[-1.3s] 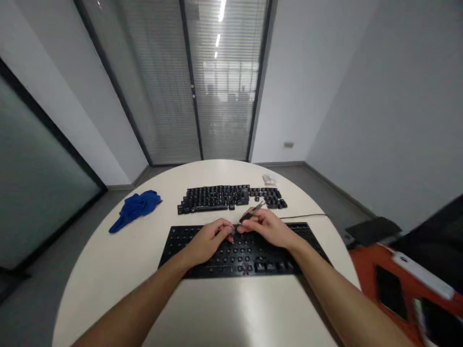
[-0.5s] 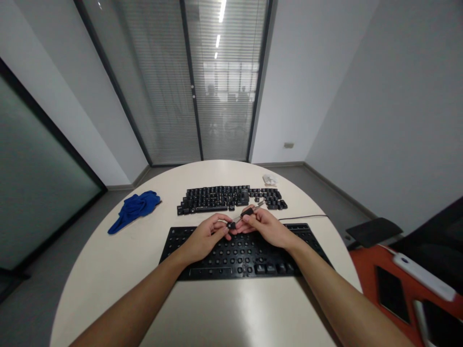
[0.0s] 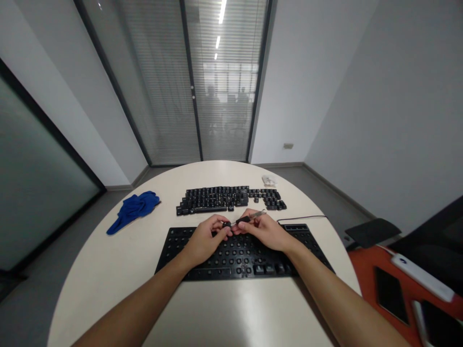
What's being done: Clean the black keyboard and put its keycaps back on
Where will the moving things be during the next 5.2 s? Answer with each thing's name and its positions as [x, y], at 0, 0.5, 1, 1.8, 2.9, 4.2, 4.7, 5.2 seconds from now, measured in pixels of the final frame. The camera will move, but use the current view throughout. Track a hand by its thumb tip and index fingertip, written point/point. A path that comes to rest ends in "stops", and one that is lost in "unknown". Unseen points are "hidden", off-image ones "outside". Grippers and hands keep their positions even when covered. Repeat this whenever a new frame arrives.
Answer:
wire keycap puller: [245, 220] [247, 218] [266, 200] [256, 205] [246, 212] [243, 207] stops
black keycap: [226, 225] [237, 216] [247, 208] [247, 209] [238, 215] [239, 210] stops
left hand: [231, 228]/[230, 224] [226, 222]/[227, 220] [232, 233]/[234, 231] [232, 238]/[235, 237] stops
right hand: [239, 226]/[239, 227] [240, 224]/[240, 226] [262, 198]/[253, 204] [253, 210]/[250, 209] [244, 217]/[244, 213] [243, 212]/[242, 209] [243, 212]/[242, 208] [240, 217]/[241, 210]

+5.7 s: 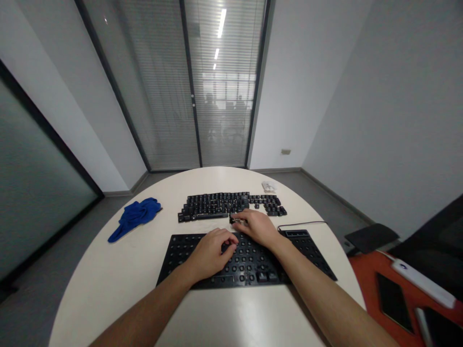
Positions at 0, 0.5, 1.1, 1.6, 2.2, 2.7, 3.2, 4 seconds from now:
wire keycap puller: [241, 221] [241, 222] [245, 220] [249, 218] [258, 219] stops
black keycap: [232, 221] [233, 222] [240, 220] [246, 220] [254, 221] [249, 222] stops
right hand: [235, 224]/[232, 218] [236, 225]/[232, 221] [245, 225]/[241, 222] [248, 224]/[241, 221] [257, 223]/[252, 220] [253, 224]/[251, 223] [250, 224]/[253, 225] [251, 227]/[249, 222]

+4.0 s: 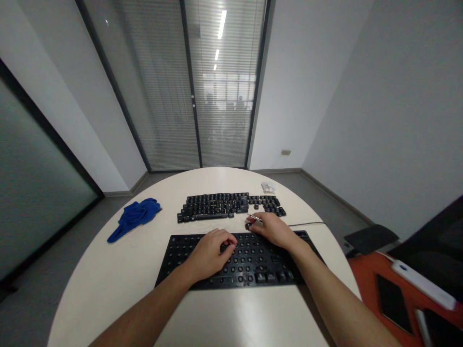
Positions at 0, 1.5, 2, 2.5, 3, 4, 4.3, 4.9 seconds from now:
black keyboard base: [242, 260] [242, 260] [239, 259] [239, 259] [239, 259] [225, 261] stops
wire keycap puller: [255, 219] [244, 211] [262, 212] [249, 220] [248, 221] [252, 245] [251, 253] [253, 252]
black keycap: [247, 226] [239, 215] stops
left hand: [232, 245]/[236, 246] [230, 245]/[233, 246] [230, 242]/[232, 246] [230, 242]/[232, 247] [230, 242]/[232, 247] [221, 240]/[218, 247] stops
right hand: [251, 227]/[248, 223] [243, 218]/[240, 214] [256, 212]/[255, 216] [246, 220]/[247, 227] [244, 221]/[243, 223] [237, 259]/[246, 257] [237, 279]/[243, 275] [246, 277]/[238, 271]

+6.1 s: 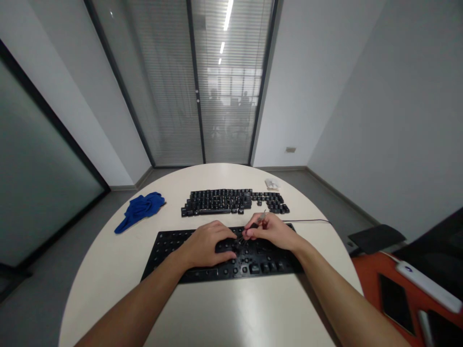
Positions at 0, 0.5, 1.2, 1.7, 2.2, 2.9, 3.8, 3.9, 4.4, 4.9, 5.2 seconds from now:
wire keycap puller: [255, 225] [252, 219] [252, 225] [251, 227] [251, 227] [249, 226] [247, 233] [247, 233] [255, 212] [252, 211] [251, 210]
black keycap: [239, 241] [234, 232] [232, 237] [233, 237] [232, 232] [233, 231] [232, 235] [232, 235] [241, 220] [246, 210] [246, 210]
left hand: [235, 258]/[238, 241] [232, 238]/[232, 230] [231, 241]/[236, 235] [232, 243]/[239, 237] [233, 237]/[238, 231] [232, 231]/[234, 230] [233, 240]/[230, 218] [233, 239]/[230, 218] [234, 240]/[237, 238] [234, 244]/[237, 242] [234, 245]/[237, 243]
right hand: [246, 234]/[245, 231] [241, 225]/[243, 223] [239, 232]/[239, 228] [238, 234]/[238, 231] [238, 233]/[238, 230] [237, 233]/[238, 231] [237, 238]/[227, 234] [237, 239]/[228, 235] [254, 214]/[253, 211] [249, 212]/[249, 209] [249, 212]/[249, 209]

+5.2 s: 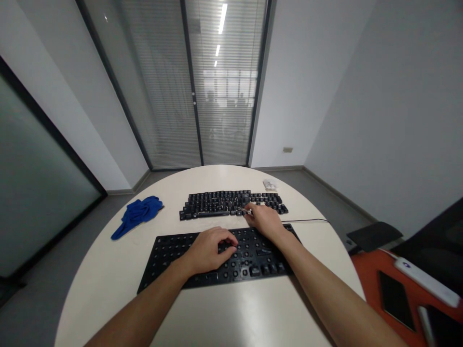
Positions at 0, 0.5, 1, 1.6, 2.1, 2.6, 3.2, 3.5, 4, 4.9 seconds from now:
wire keycap puller: [250, 212] [264, 222] [251, 245] [250, 247] [251, 252] [253, 248] [253, 246] [252, 226] [247, 223] [248, 226]
black keycap: [255, 271] [255, 271] [255, 271] [255, 271] [255, 271] [255, 271] [243, 279] [237, 246] [227, 233] [231, 233]
left hand: [233, 248]/[236, 246] [241, 258]/[243, 254] [230, 247]/[231, 250] [231, 251]/[236, 246] [231, 251]/[235, 246] [232, 256]/[238, 246] [232, 259]/[241, 248] [233, 255]/[240, 240] [229, 235]/[232, 228] [229, 236]/[232, 227]
right hand: [248, 214]/[247, 211] [261, 203]/[253, 213] [240, 243]/[248, 246] [239, 251]/[249, 252] [240, 278]/[244, 271] [248, 272]/[244, 265] [251, 257]/[247, 255] [246, 231]/[245, 230] [240, 225]/[244, 223] [235, 230]/[240, 228]

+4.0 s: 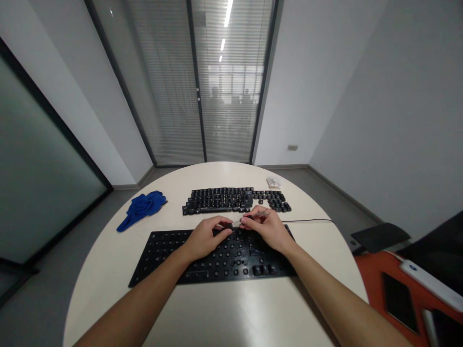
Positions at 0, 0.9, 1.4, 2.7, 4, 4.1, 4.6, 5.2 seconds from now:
left hand: [231, 231]/[233, 224] [230, 231]/[234, 222] [231, 233]/[235, 228] [231, 229]/[231, 220] [231, 225]/[229, 220] [231, 226]/[228, 221] [228, 222]/[226, 218] [225, 214]/[223, 213]
right hand: [241, 220]/[246, 219] [236, 226]/[242, 224] [237, 228]/[240, 227] [240, 221]/[244, 220] [235, 228]/[232, 222] stops

